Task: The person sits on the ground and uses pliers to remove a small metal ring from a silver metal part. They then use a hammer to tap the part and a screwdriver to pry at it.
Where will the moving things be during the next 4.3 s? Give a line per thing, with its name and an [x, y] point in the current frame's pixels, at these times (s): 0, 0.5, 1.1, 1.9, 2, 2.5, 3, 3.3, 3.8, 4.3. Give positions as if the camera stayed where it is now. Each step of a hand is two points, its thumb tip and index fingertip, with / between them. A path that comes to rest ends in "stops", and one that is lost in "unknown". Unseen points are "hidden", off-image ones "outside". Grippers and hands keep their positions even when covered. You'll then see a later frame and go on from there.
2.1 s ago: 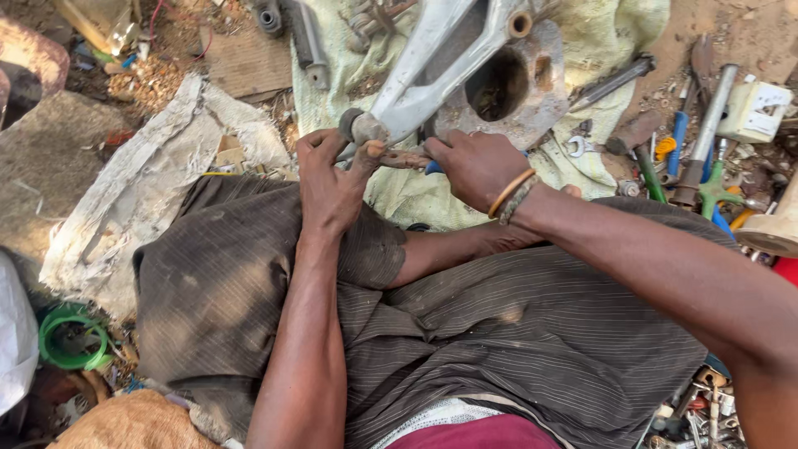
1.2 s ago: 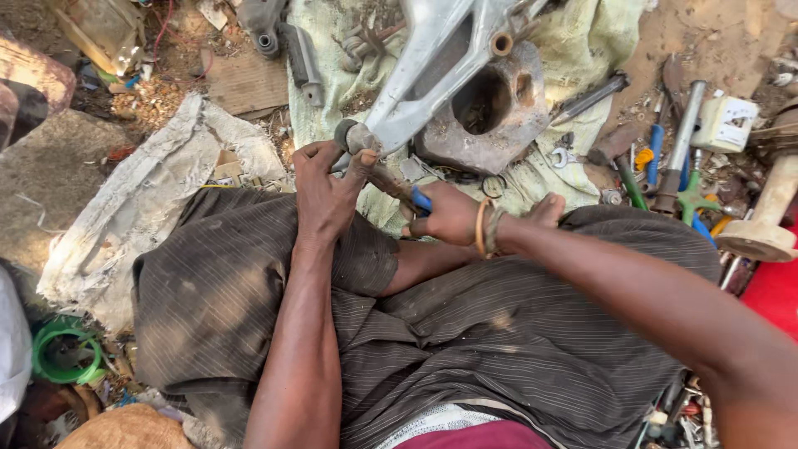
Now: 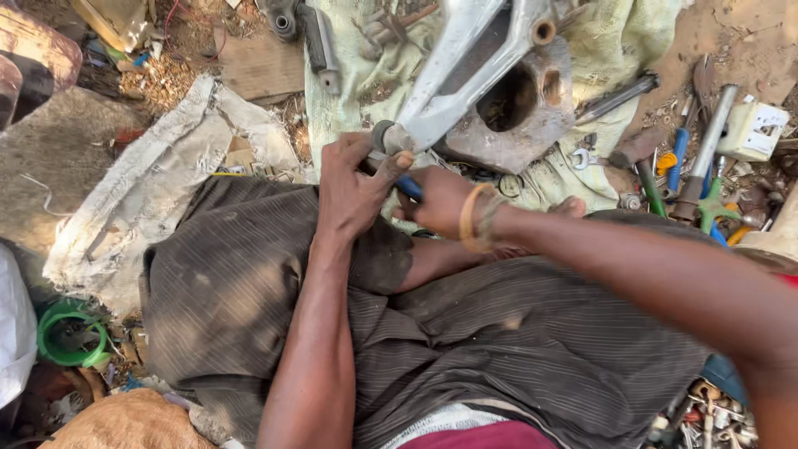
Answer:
blue-handled pliers: [401, 182] [478, 262] [441, 353] [503, 271] [484, 261] [448, 214] [434, 193] [433, 190] [435, 214] [463, 268]
silver cast metal bracket: [469, 65] [499, 53] [440, 116] [493, 53] [486, 52] [469, 64] [466, 55] [458, 62] [477, 46] [480, 66]
metal foot peg: [368, 161] [368, 174] [325, 243] [382, 168] [376, 167] [373, 166] [373, 158] [374, 160] [375, 156] [363, 186]
left hand: [409, 157]/[385, 142] [402, 163]/[364, 126] [339, 369]/[340, 354] [391, 188]/[367, 144] [383, 185]/[367, 149] [390, 169]/[364, 138] [391, 160]/[365, 149] [390, 160]/[365, 150] [389, 163]/[366, 150] [434, 224]/[436, 237]
right hand: [410, 210]/[421, 199] [468, 281]/[480, 269] [459, 361]/[443, 340] [492, 274]/[477, 265] [476, 264]/[461, 259] [444, 231]/[455, 224] [452, 225]/[453, 186] [457, 213]/[458, 195] [427, 229]/[447, 237] [446, 286]/[451, 284]

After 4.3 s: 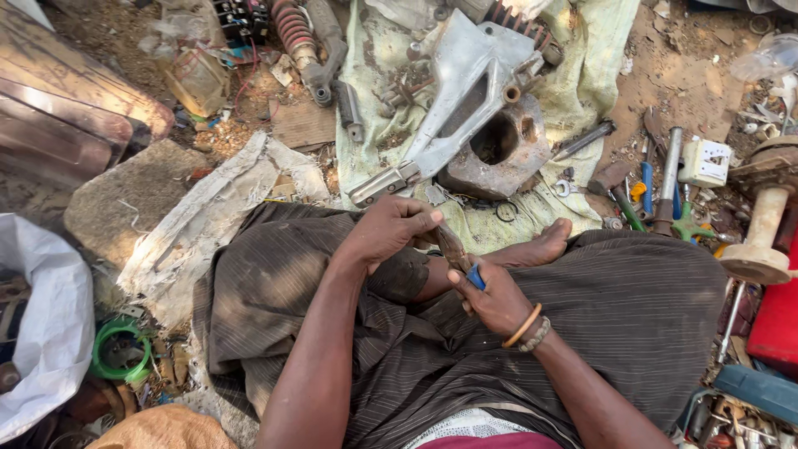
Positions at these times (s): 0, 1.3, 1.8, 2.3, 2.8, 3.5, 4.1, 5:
blue-handled pliers: [463, 262] [462, 175] [472, 221] [479, 216] [471, 254] [463, 260] stops
silver cast metal bracket: [465, 92] [460, 85] [460, 86] [456, 88] [462, 88] [469, 87] [469, 91] [443, 100]
metal foot peg: [378, 187] [390, 172] [390, 176] [378, 197] [407, 184] [412, 187] [412, 187] [305, 124]
left hand: [437, 214]/[438, 229] [385, 192]/[397, 156] [382, 196]/[396, 157] [399, 162]/[391, 166] [409, 161]/[401, 171] [410, 155]/[394, 168] [405, 149]/[392, 158] [180, 207]/[166, 200]
right hand: [449, 275]/[453, 280] [480, 205]/[460, 181] [489, 207]/[456, 195] [493, 238]/[478, 206] [477, 273]/[476, 248] [470, 278]/[472, 253] stops

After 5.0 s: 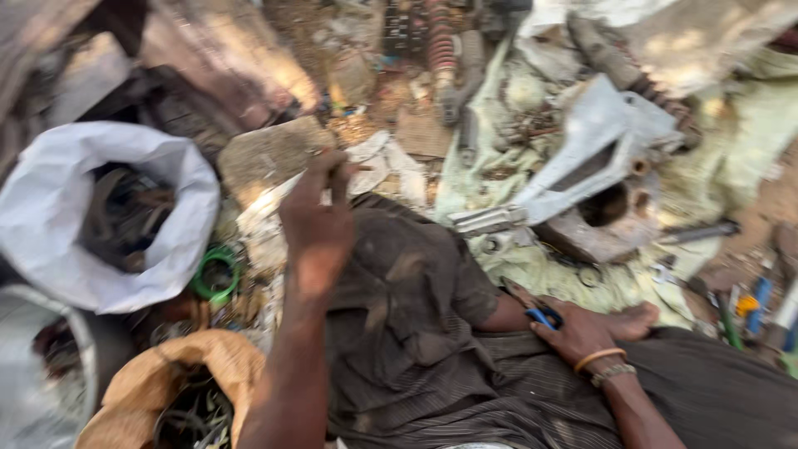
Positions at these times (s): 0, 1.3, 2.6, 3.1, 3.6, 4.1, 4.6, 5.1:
blue-handled pliers: [531, 308] [562, 293] [551, 293] [552, 299] [560, 286] [543, 285] [552, 310] [567, 290]
silver cast metal bracket: [583, 150] [616, 157] [607, 163] [607, 163] [603, 152] [611, 201] [610, 217] [630, 231]
left hand: [340, 169]/[331, 161] [511, 220]/[483, 167] [444, 192]/[444, 182] [378, 231]/[366, 214] [498, 244]/[496, 203] [612, 351]/[582, 286] [531, 298]/[528, 289] [563, 317]/[557, 310]
right hand: [534, 326]/[543, 303] [561, 298]/[570, 286] [550, 303]/[550, 290] [547, 305]/[552, 294] [560, 297]/[563, 286] [630, 314]/[599, 297] [626, 324]/[626, 305] [656, 333]/[641, 309]

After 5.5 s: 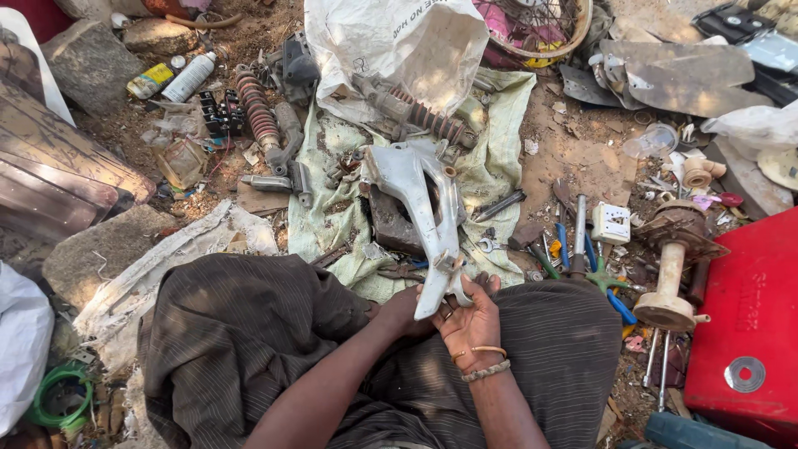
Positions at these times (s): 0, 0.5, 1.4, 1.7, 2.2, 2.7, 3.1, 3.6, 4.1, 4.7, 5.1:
silver cast metal bracket: [420, 206] [418, 208] [419, 205] [391, 202] [352, 237] [350, 234] [329, 222] [323, 225] [300, 224] [326, 240] [322, 240]
left hand: [435, 316]/[433, 309] [375, 217]/[371, 215] [362, 174]/[365, 174] [345, 154]/[341, 150] [323, 167]/[314, 173] [333, 162]/[326, 181] [312, 192]/[309, 193] [306, 197]/[299, 193] [285, 187]/[272, 176] [296, 178]/[297, 169] [295, 180]/[296, 171]
right hand: [464, 278]/[448, 269] [475, 280]/[455, 273] [483, 285]/[464, 278] [481, 309]/[456, 303] [433, 305]/[420, 311] [423, 305]/[411, 308] [353, 252]/[360, 222] [334, 229]/[327, 211] [311, 204]/[327, 211] [350, 202]/[349, 216] [351, 207]/[349, 218]

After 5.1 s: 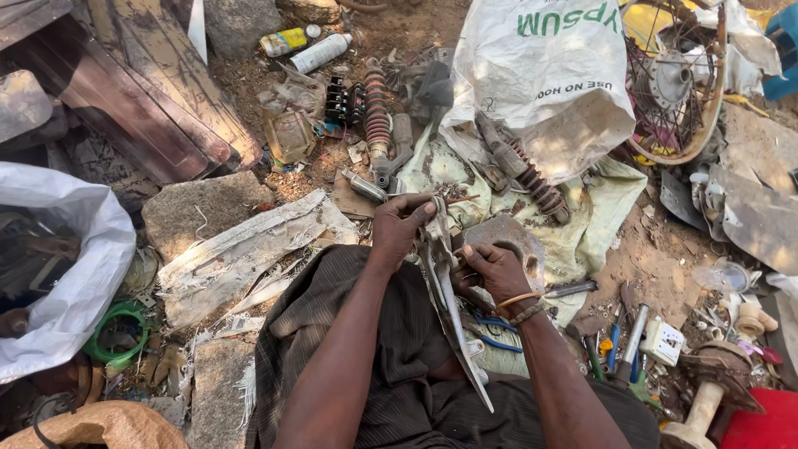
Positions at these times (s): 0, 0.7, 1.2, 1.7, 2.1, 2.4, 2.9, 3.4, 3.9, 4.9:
blue-handled pliers: [582, 303] [582, 303] [582, 303] [642, 339] [642, 351] [718, 353] outside [682, 331] outside [619, 226]
silver cast metal bracket: [443, 277] [437, 233] [450, 265] [455, 260] [451, 264] [446, 251] [448, 242] [445, 242] [434, 255] [513, 199]
left hand: [434, 208]/[433, 198] [415, 214]/[411, 194] [428, 234]/[420, 205] [416, 258]/[412, 221] [407, 264]/[408, 226] [401, 258]/[402, 222] [399, 254]/[399, 219] [404, 242]/[404, 207] [385, 168]/[392, 172] [535, 204]/[530, 203]
right hand: [469, 250]/[459, 257] [453, 269]/[454, 259] [505, 348]/[519, 329] [508, 346]/[509, 329] [506, 355]/[508, 336] [513, 351]/[523, 360] [613, 377]/[622, 333] [498, 370]/[510, 352] [559, 352]/[550, 335] [563, 223]/[541, 215]

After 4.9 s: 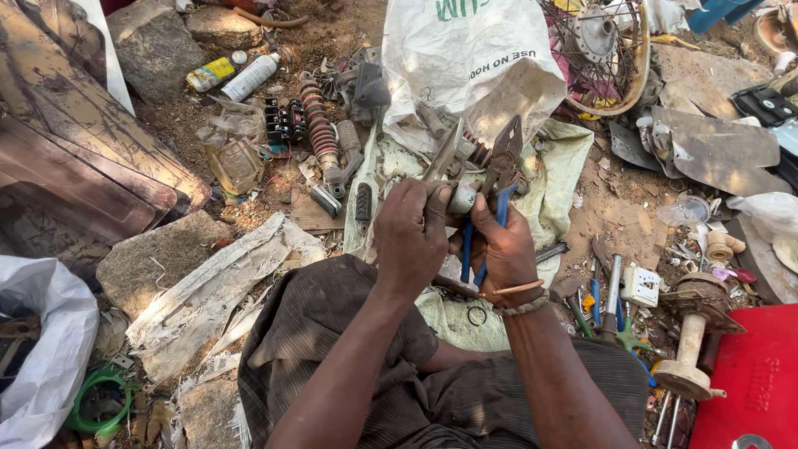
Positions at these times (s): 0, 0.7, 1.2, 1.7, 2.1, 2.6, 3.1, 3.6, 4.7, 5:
blue-handled pliers: [495, 193] [525, 240] [541, 341] [497, 354] [526, 257] [503, 297] [466, 302] [493, 362] [529, 242] [528, 269]
silver cast metal bracket: [430, 187] [431, 235] [460, 286] [406, 240] [431, 155] [439, 171] [386, 212] [382, 224] [474, 177] [489, 179]
left hand: [447, 187]/[444, 187] [341, 197]/[341, 208] [450, 200]/[414, 194] [372, 137]/[363, 142] [369, 71]/[371, 88] [412, 193]/[383, 159] [352, 207]/[349, 195] [320, 130]/[322, 158] [465, 264]/[461, 257] [469, 269]/[470, 259]
right hand: [482, 200]/[464, 196] [509, 255]/[506, 248] [515, 346]/[514, 330] [468, 362]/[470, 337] [496, 272]/[501, 261] [488, 309]/[485, 302] [459, 308]/[460, 322] [487, 365]/[480, 362] [516, 254]/[513, 254] [515, 278]/[515, 258]

